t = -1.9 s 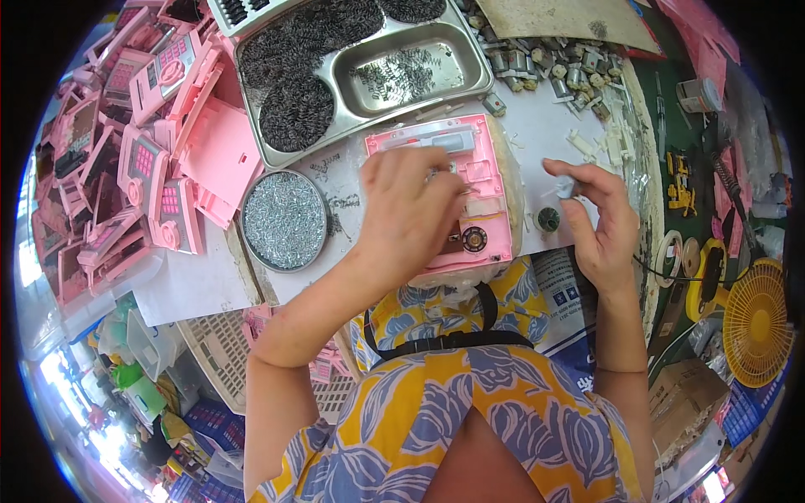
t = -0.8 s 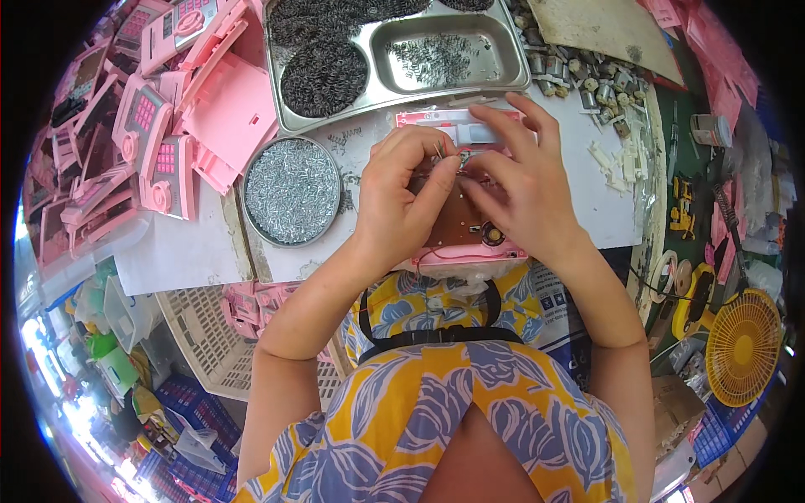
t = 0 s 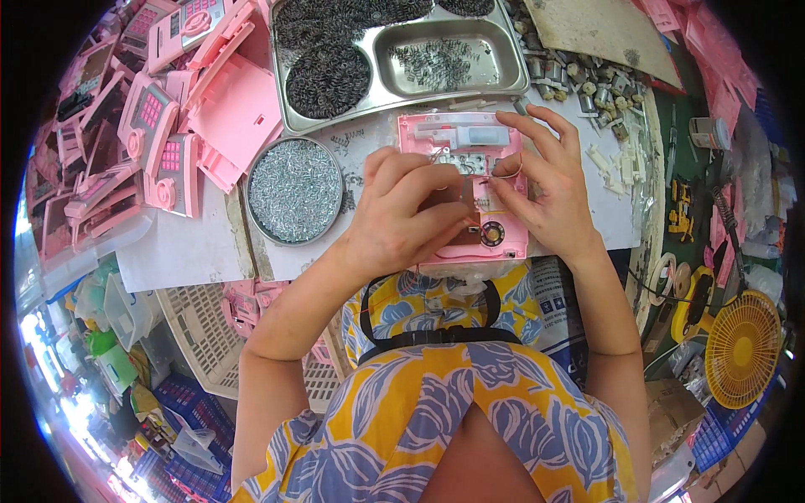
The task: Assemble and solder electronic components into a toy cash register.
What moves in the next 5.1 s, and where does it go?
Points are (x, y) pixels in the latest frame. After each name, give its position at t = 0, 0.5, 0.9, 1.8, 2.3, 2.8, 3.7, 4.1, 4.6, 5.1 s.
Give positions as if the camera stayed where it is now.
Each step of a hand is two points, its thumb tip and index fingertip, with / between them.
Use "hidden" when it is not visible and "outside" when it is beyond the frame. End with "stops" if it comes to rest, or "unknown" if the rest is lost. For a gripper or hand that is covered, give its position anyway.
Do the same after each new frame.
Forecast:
black soldering iron: (728, 229) (728, 229) (728, 229) (597, 240) (584, 238) (596, 239) (608, 233) (591, 232) (581, 228) (593, 233)
left hand: (448, 210)/(455, 196) (505, 194)/(513, 177) (475, 176)/(481, 169) (498, 182)/(497, 173) (497, 181)/(496, 172) (497, 179)/(495, 171) (499, 182)/(496, 169) (502, 175)/(498, 166) stops
right hand: (502, 181)/(509, 174) (535, 191)/(538, 181) (688, 216)/(689, 208) (601, 255)/(614, 243) (579, 249)/(590, 234) (588, 255)/(602, 240) (599, 251)/(615, 234) (581, 248)/(595, 231) (571, 245)/(584, 227) (584, 248)/(598, 231)

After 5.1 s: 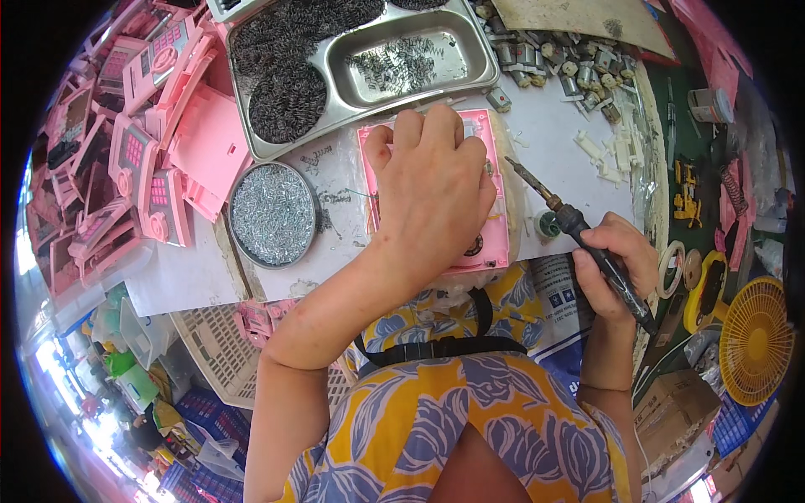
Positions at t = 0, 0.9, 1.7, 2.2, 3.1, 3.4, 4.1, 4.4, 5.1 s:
black soldering iron: (581, 234) (593, 231) (513, 133) (490, 118) (551, 157) (560, 206) (535, 212) (535, 211) (532, 205)
left hand: (478, 174)/(467, 171) (449, 191)/(429, 163) (445, 182)/(442, 174) (442, 180)/(445, 173) (433, 169)/(427, 166) (432, 170)/(425, 168) stops
right hand: (574, 250)/(587, 231) (586, 250)/(603, 232) (490, 186)/(495, 121) (457, 168)/(465, 93) (530, 181)/(543, 145) (555, 222)/(564, 193) (527, 221)/(530, 205) (525, 227)/(523, 210) (527, 217)/(523, 199)

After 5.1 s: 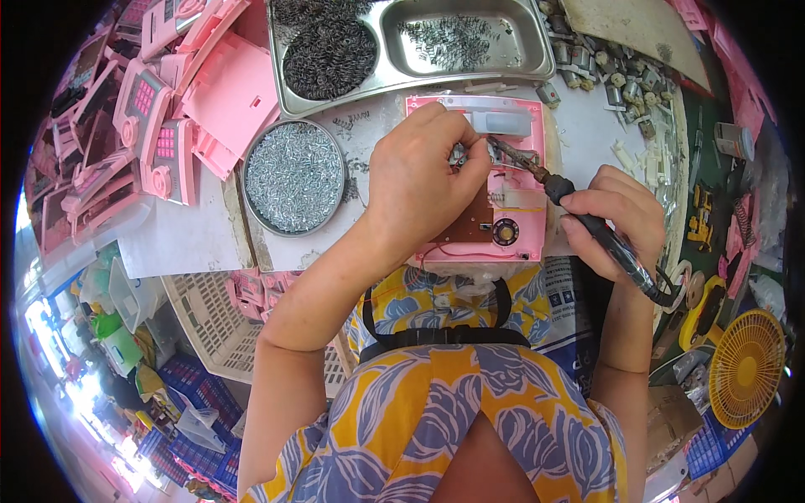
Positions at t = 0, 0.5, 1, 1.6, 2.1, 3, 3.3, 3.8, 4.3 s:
black soldering iron: (576, 205) (572, 201) (610, 228) (635, 234) (679, 214) (604, 213) (652, 291) (619, 282) (616, 279)
left hand: (479, 147)/(466, 150) (479, 146)/(467, 149) (478, 146)/(466, 149) (477, 149)/(465, 143) (509, 214)/(510, 204) (508, 209)/(504, 202) (499, 223)/(500, 212) stops
right hand: (567, 215)/(572, 198) (566, 212)/(572, 194) (594, 235)/(603, 214) (608, 236)/(621, 215) (611, 237)/(638, 201) (535, 226)/(561, 190) (614, 286)/(631, 269) (584, 286)/(593, 268) (582, 282)/(590, 264)

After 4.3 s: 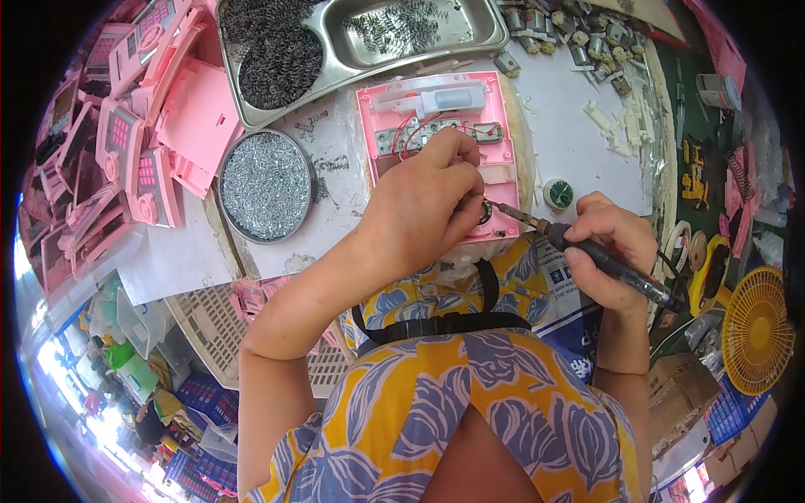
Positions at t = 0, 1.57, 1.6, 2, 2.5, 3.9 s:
black soldering iron: (579, 244) (588, 259) (588, 259) (601, 267) (762, 283) (755, 208)
left hand: (471, 202)/(472, 191) (478, 211)/(478, 205) (478, 211)/(479, 204) (476, 204)/(481, 195) (469, 202)/(467, 193) (453, 148)/(467, 126)
right hand: (567, 254)/(573, 234) (569, 265)/(573, 244) (568, 264)/(573, 244) (589, 273)/(596, 250) (763, 260)/(764, 259) (507, 142)/(525, 136)

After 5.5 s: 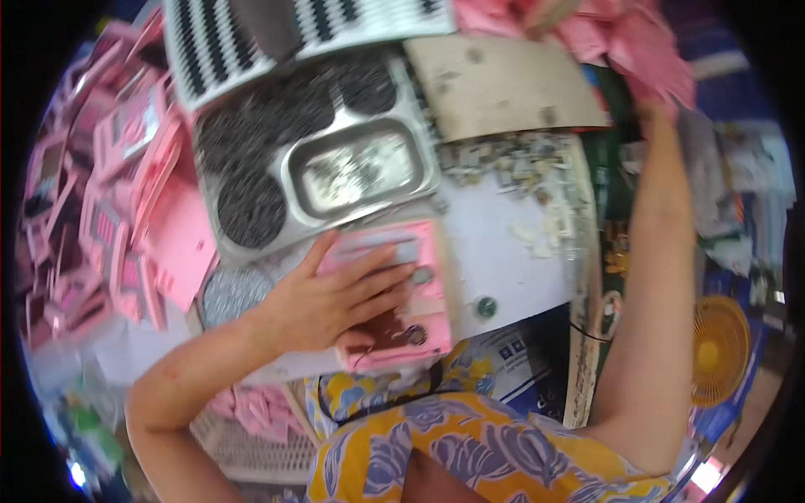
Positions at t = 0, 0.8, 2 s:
pink plastic back cover: hidden (674, 158) (383, 286)
left hand: (364, 345)/(395, 293) (387, 329)/(379, 241) (349, 323)/(329, 286)
right hand: (623, 100)/(628, 96) (701, 207)/(706, 179) (426, 306)/(412, 268)

